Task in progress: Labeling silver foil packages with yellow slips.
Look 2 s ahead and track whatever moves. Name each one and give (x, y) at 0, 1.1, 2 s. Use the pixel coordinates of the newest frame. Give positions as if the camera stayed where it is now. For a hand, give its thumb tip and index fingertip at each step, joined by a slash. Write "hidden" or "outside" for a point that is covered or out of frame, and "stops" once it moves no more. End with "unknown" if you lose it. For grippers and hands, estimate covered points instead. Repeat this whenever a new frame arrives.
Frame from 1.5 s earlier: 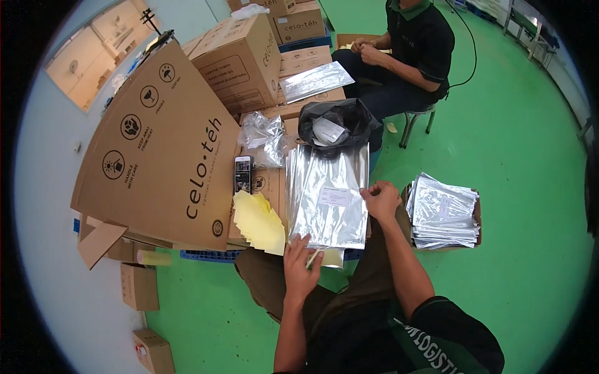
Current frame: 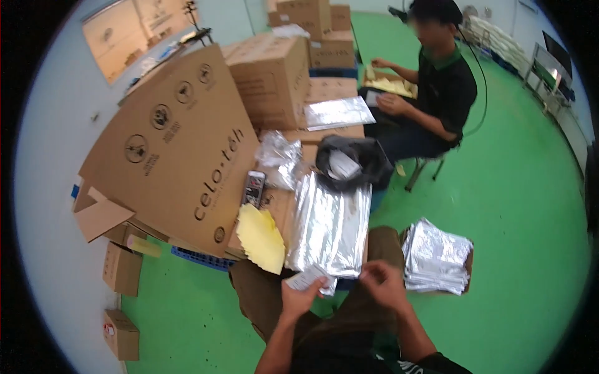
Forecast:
small stack of white labels: (308, 279) (305, 289) (311, 300)
left hand: (323, 278)/(323, 278) (321, 293)/(320, 286) (326, 305)/(326, 299)
right hand: (363, 276)/(365, 269) (326, 291)/(326, 294) (333, 305)/(333, 300)

